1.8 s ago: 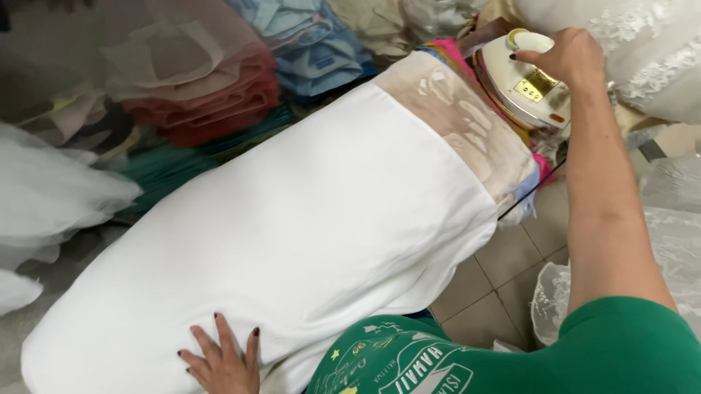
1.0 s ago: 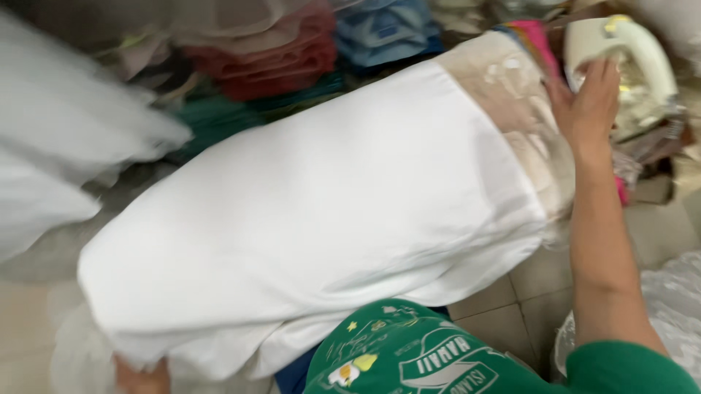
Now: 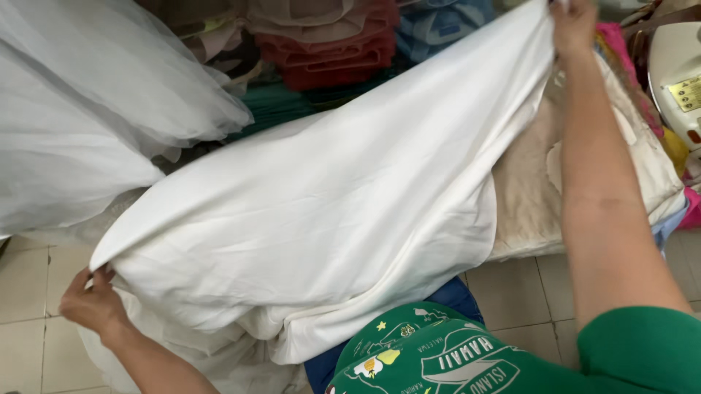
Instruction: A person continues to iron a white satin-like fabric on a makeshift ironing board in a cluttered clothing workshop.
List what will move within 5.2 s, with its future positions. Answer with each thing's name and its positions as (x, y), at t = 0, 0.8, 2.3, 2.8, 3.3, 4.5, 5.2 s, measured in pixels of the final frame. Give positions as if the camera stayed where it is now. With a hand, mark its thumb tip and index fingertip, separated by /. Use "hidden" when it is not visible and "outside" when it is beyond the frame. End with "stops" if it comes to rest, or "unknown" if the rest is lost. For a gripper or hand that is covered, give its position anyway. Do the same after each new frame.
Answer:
cream electric clothes iron: (679, 82) (679, 82) (679, 82) (679, 82) (679, 82) outside (564, 140)
white satin fabric: (340, 197) (344, 199) (363, 204) (362, 205) (345, 205) (346, 198) (346, 198)
left hand: (98, 270)/(98, 267) (199, 250)/(163, 247) (213, 255)/(163, 246) (203, 265)/(163, 260) unknown

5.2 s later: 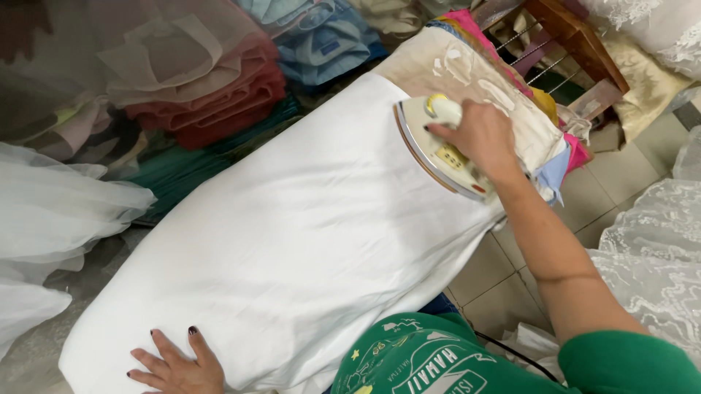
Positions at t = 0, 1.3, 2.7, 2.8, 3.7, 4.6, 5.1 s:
cream electric clothes iron: (447, 144) (394, 97) (392, 200) (393, 220) (391, 180) (343, 152) (351, 253)
right hand: (428, 133)/(461, 137) (367, 80)/(403, 75) (375, 211)/(405, 188) (380, 234)/(408, 206) (374, 179)/(409, 165) (327, 167)/(343, 136) (342, 289)/(355, 250)

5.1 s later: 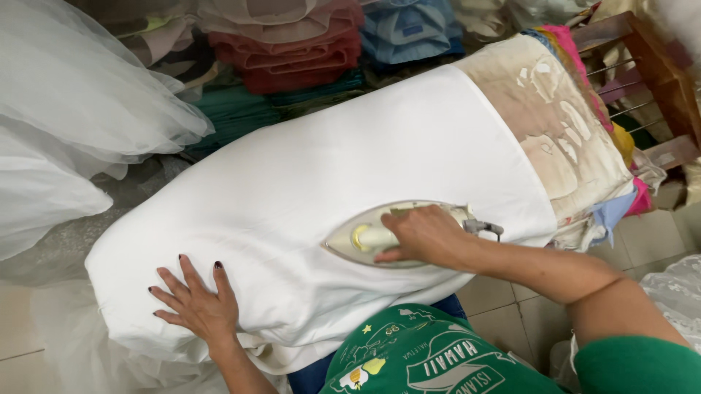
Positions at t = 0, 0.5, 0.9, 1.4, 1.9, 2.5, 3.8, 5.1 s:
cream electric clothes iron: (394, 234) (316, 147) (315, 254) (235, 202) (157, 263) (163, 289) (267, 224) (213, 213)
left hand: (218, 275)/(183, 263) (213, 279)/(177, 270) (177, 299)/(156, 281) (147, 313)/(125, 299) (103, 381)/(61, 383) outside (175, 322)/(146, 314) (145, 340)/(118, 330)
right hand: (378, 266)/(398, 233) (295, 165)/(308, 133) (310, 297)/(311, 257) (214, 227)/(227, 187) (130, 295)/(137, 246) (133, 328)/(141, 281) (252, 248)/(264, 208) (177, 242)/(195, 200)

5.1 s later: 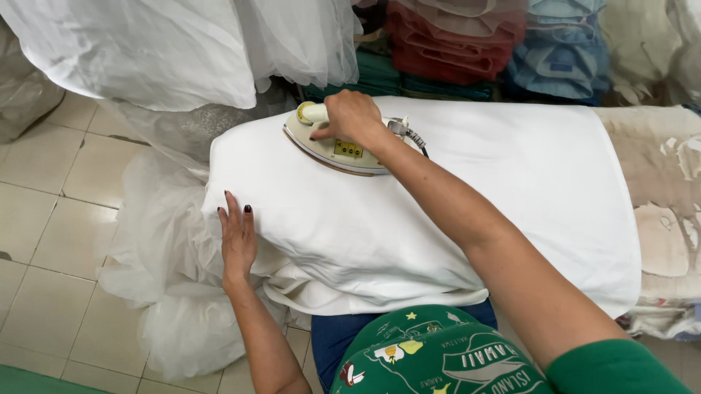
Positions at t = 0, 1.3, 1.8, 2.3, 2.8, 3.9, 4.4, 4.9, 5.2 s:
cream electric clothes iron: (342, 139) (409, 153) (536, 164) (470, 218) (466, 115) (433, 118) (419, 211) (530, 148) (600, 210)
left hand: (249, 213)/(228, 198) (261, 223)/(234, 204) (301, 205)/(273, 183) stops
right hand: (308, 148)/(332, 122) (380, 153)/(410, 133) (517, 157)/(554, 145) (450, 235)/(471, 209) (441, 114)/(474, 103) (404, 118)/(433, 99) (393, 226)/(416, 205) (511, 138)/(547, 133) (586, 197)/(627, 206)

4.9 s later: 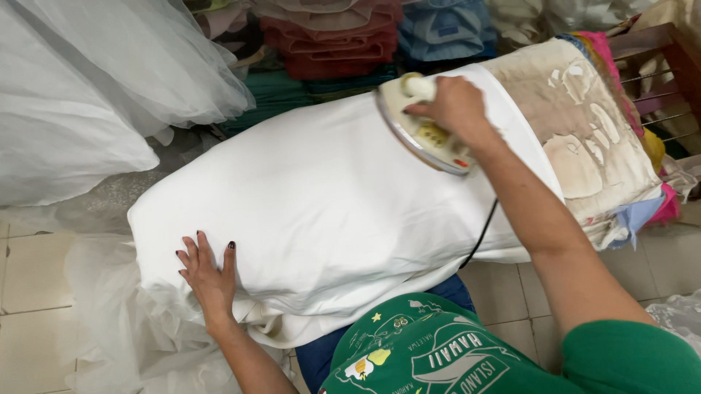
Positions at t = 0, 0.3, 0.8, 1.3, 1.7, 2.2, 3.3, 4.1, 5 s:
cream electric clothes iron: (427, 126) (505, 164) (438, 200) (417, 129) (411, 208) (366, 136) (317, 166) (483, 180) (549, 158)
right hand: (406, 123)/(438, 106) (489, 156)/(527, 153) (424, 216)/(456, 193) (396, 138)/(425, 117) (393, 232)/(418, 205) (338, 141)/(370, 125) (280, 176)/(302, 154) (466, 181)/(500, 173) (536, 141)/(573, 150)

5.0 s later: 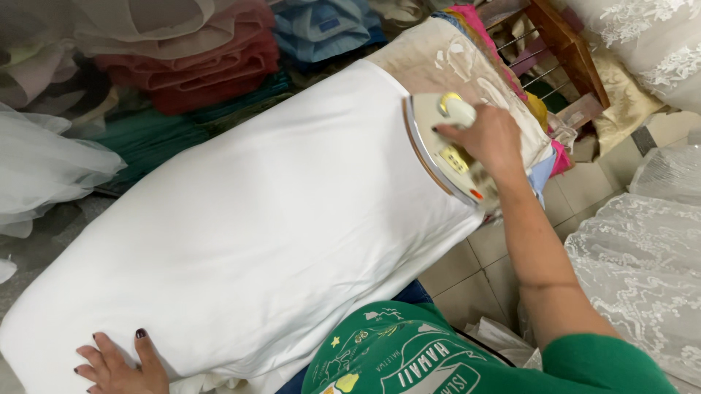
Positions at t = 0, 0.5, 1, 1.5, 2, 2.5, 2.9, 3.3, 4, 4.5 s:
cream electric clothes iron: (451, 147) (383, 97) (355, 107) (283, 138) (250, 211) (226, 165) (277, 261) (349, 232) (550, 67) (548, 61)
left hand: (140, 341)/(95, 343) (143, 342)/(99, 341) (146, 342)/(104, 342) (147, 345)/(105, 345) (147, 345)/(104, 345) (149, 346)/(106, 345) (154, 344)/(108, 344) (149, 346)/(106, 345) (156, 337)/(119, 332) (155, 335)/(119, 330)
right hand: (435, 134)/(470, 134) (362, 88)/(398, 82) (330, 101)/(366, 85) (258, 149)/(279, 118) (234, 236)/(252, 200) (197, 187)/(219, 151) (270, 304)/(268, 262) (334, 255)/(352, 221) (530, 44)/(590, 55) (527, 42)/(578, 43)

